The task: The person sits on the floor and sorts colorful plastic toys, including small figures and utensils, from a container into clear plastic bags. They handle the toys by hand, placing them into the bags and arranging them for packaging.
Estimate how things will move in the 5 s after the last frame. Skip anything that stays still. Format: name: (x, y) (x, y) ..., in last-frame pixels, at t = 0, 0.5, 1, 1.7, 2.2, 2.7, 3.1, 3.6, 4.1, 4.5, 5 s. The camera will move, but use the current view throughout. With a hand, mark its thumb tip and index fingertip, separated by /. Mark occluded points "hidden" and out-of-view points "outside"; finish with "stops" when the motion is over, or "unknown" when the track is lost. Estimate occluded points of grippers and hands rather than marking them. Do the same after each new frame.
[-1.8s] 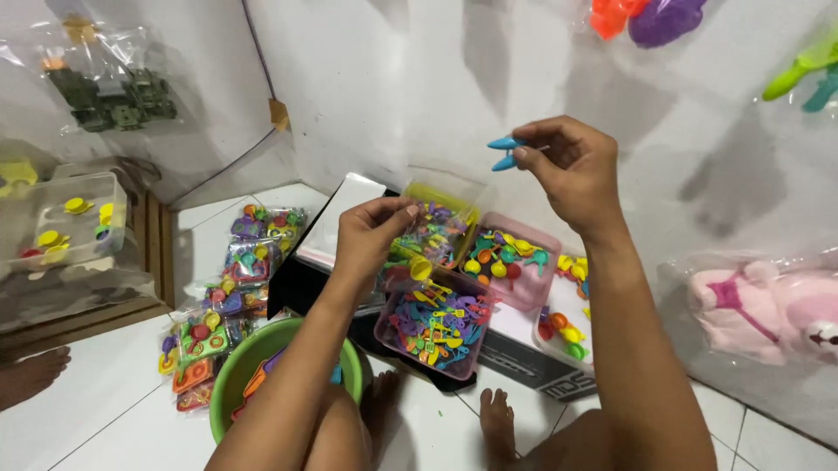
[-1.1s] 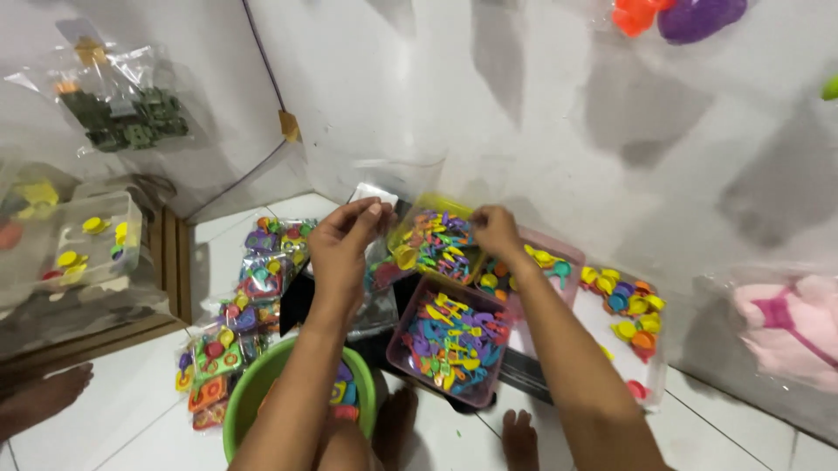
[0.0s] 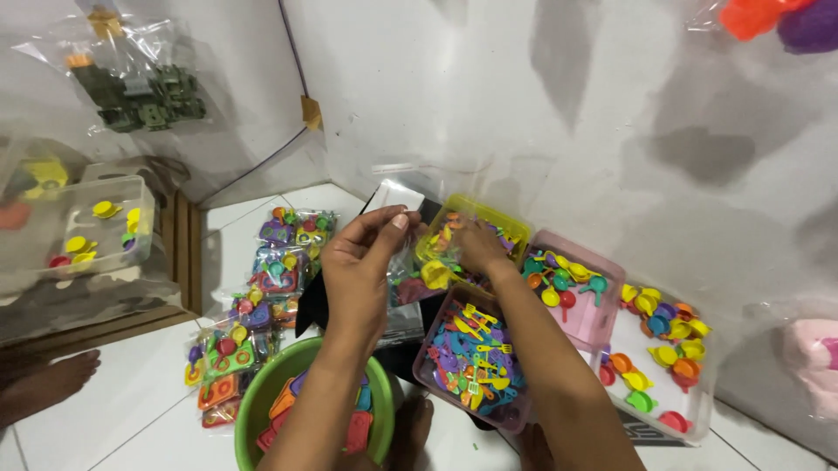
clear plastic bag of toys: (416, 246) (419, 242) (496, 252) (610, 298) (606, 307) (617, 317) (615, 312) (604, 292) (596, 298) (591, 298) (616, 295)
orange plastic toy piece: hidden hidden (561, 181) (696, 228) (668, 256) (669, 262) (667, 263) (622, 276) (611, 269) (605, 272) (618, 262)
left hand: (403, 220)/(401, 210) (402, 214)/(401, 204) (474, 229)/(470, 217) (598, 285)/(591, 272) (613, 282)/(606, 270) (610, 274)/(603, 269) (613, 271)/(608, 268) (591, 261)/(596, 257) (589, 253)/(596, 247) (593, 256)/(599, 248) (587, 257)/(580, 231)
right hand: (459, 257)/(457, 245) (466, 225)/(469, 220) (572, 183)/(583, 163) (715, 238)/(728, 217) (691, 261)/(695, 244) (673, 295)/(684, 264) (677, 278)/(681, 269) (685, 272)/(733, 198) (624, 283)/(625, 267) (611, 293)/(617, 273) (634, 277)/(638, 258)

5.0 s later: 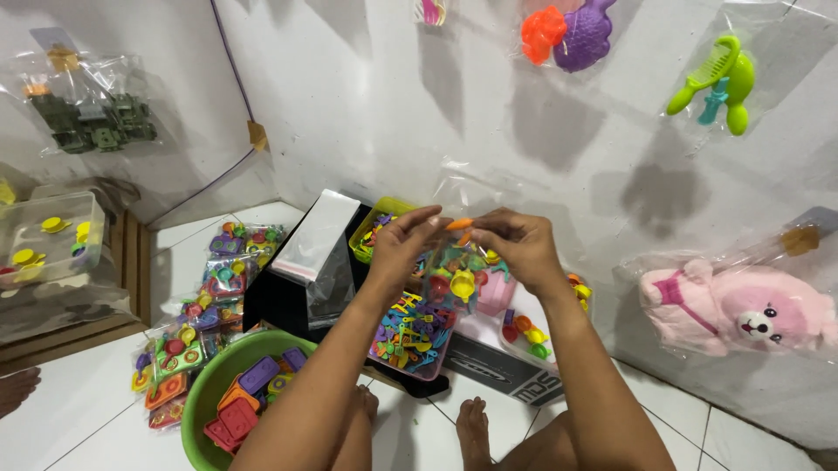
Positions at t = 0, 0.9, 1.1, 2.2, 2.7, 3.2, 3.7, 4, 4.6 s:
clear plastic bag of toys: (461, 251) (492, 253) (490, 251) (486, 252) (486, 245) (473, 244) (428, 226) (414, 214) (406, 215)
orange plastic toy piece: (460, 226) (473, 267) (471, 262) (460, 255) (464, 243) hidden hidden hidden (395, 239)
left hand: (435, 223)/(437, 208) (491, 309)/(487, 290) (486, 302)/(480, 287) (471, 290)/(469, 273) (451, 248)/(459, 247) (454, 235)/(459, 228) (403, 182)/(409, 176) (381, 183)/(385, 177) (375, 203)/(383, 198)
right hand: (470, 236)/(473, 223) (505, 227)/(504, 211) (488, 257)/(487, 234) (472, 254)/(472, 236) (484, 231)/(487, 214) (485, 224)/(484, 215) (458, 246)/(467, 220) (464, 302)/(455, 298) (442, 326)/(436, 326)

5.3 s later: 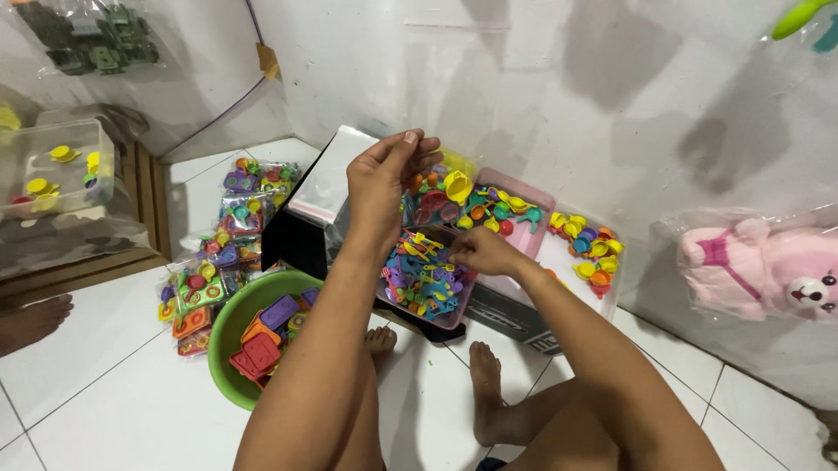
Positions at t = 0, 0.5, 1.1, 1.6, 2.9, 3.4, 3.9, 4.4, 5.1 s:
clear plastic bag of toys: (448, 154) (447, 160) (439, 159) (446, 160) (489, 201) (495, 208) (498, 213) (497, 214) (507, 214)
yellow toy utensil set: (419, 243) (419, 243) (425, 238) (474, 227) (602, 152) (588, 156) (579, 162) (589, 165) (581, 193)
left hand: (412, 138)/(420, 133) (418, 143)/(426, 137) (412, 143)/(422, 137) (412, 143)/(421, 139) (467, 188)/(472, 186) (482, 199)/(481, 195) (486, 197)/(489, 190) (486, 198)/(490, 194) (493, 196)/(495, 191)
right hand: (454, 263)/(451, 256) (437, 257)/(433, 252) (436, 234)/(441, 239) (471, 205)/(471, 191) (629, 121)/(644, 117) (612, 127)/(624, 120) (599, 130)/(611, 123) (616, 128)/(629, 122) (604, 125)/(601, 126)

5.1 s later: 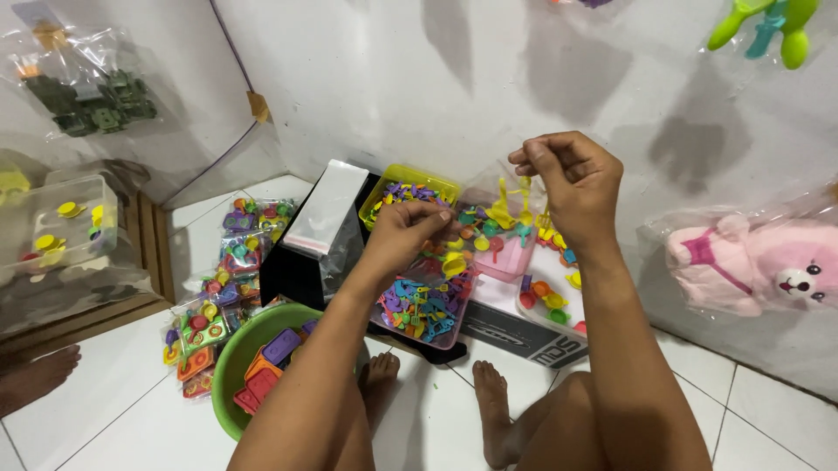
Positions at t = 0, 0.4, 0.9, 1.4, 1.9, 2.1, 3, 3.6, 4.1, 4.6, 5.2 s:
clear plastic bag of toys: (465, 233) (469, 232) (466, 229) (469, 225) (468, 224) (465, 226) (469, 229) (482, 230) (474, 238) (470, 242) (469, 243)
yellow toy utensil set: (521, 207) (517, 200) (510, 190) (536, 144) (510, 162) (499, 172) (511, 169) (498, 168) (531, 163) (512, 163) (528, 146)
left hand: (449, 217)/(453, 213) (447, 212)/(455, 211) (439, 210)/(445, 208) (442, 214)/(447, 212) (440, 210)/(446, 209) (439, 207)/(446, 205) (442, 209)/(450, 207) (459, 203)/(465, 197) (468, 208)/(473, 205) (462, 211)/(467, 205) (461, 212)/(466, 206)
right hand: (532, 145)/(530, 145) (528, 154)/(526, 150) (529, 171)/(535, 144) (575, 136)/(585, 118) (549, 153)/(557, 140) (537, 162)/(542, 150) (549, 153)/(552, 143) (510, 169)/(528, 136) (566, 142)/(575, 121) (548, 150)/(557, 134) (565, 138)/(577, 125)

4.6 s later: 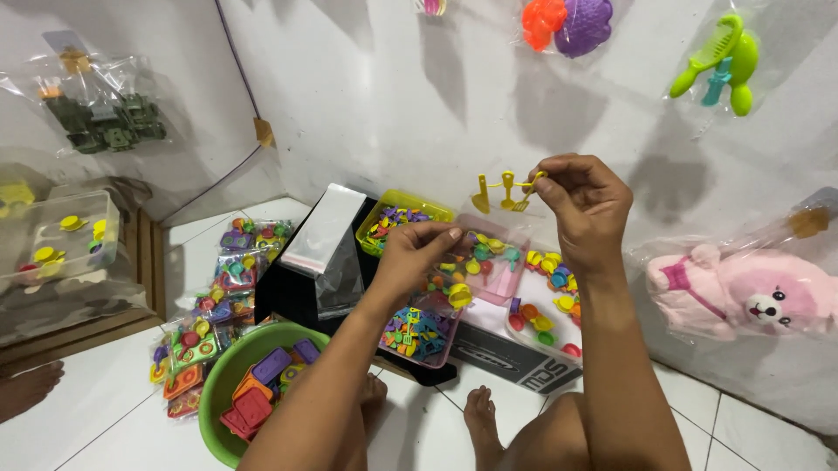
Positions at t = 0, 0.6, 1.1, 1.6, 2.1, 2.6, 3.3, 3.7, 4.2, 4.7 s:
clear plastic bag of toys: (465, 264) (464, 265) (461, 263) (461, 255) (455, 251) (455, 253) (474, 238) stops
yellow toy utensil set: (505, 192) (520, 177) (497, 197) (479, 217) (470, 230) (466, 233) (489, 217) (472, 245) stops
left hand: (459, 235)/(463, 230) (458, 236)/(462, 231) (454, 231)/(457, 227) (443, 223)/(448, 218) (435, 216)/(439, 211) (430, 214)/(434, 207) (460, 287)/(459, 262) (469, 293)/(464, 275) (465, 291)/(461, 274) (461, 293)/(454, 280)
right hand: (538, 182)/(546, 168) (554, 172)/(564, 161) (531, 188)/(537, 177) (506, 199)/(508, 188) (484, 234)/(485, 202) (475, 239)/(472, 218) (485, 212)/(492, 203) (497, 197)/(491, 189) (509, 193)/(548, 140) (507, 202)/(533, 151)

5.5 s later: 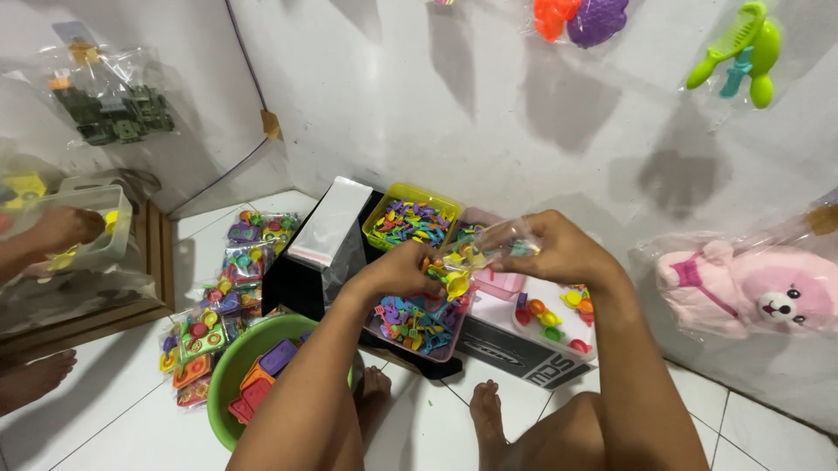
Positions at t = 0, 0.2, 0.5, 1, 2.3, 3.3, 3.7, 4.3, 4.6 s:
left hand: (441, 297)/(438, 282) (439, 297)/(436, 282) (442, 299)/(436, 286) (453, 281)/(441, 270) (450, 286)/(454, 266) (461, 276)/(451, 265) (460, 278)/(443, 269) (454, 287)/(450, 277) (450, 292)/(452, 279)
right hand: (498, 271)/(491, 255) (487, 277)/(479, 260) (484, 278)/(470, 262) (488, 253)/(485, 234) (489, 263)/(491, 255) (483, 262)/(486, 240) (492, 273)/(485, 248) (490, 271)/(475, 234) (491, 286)/(478, 258)

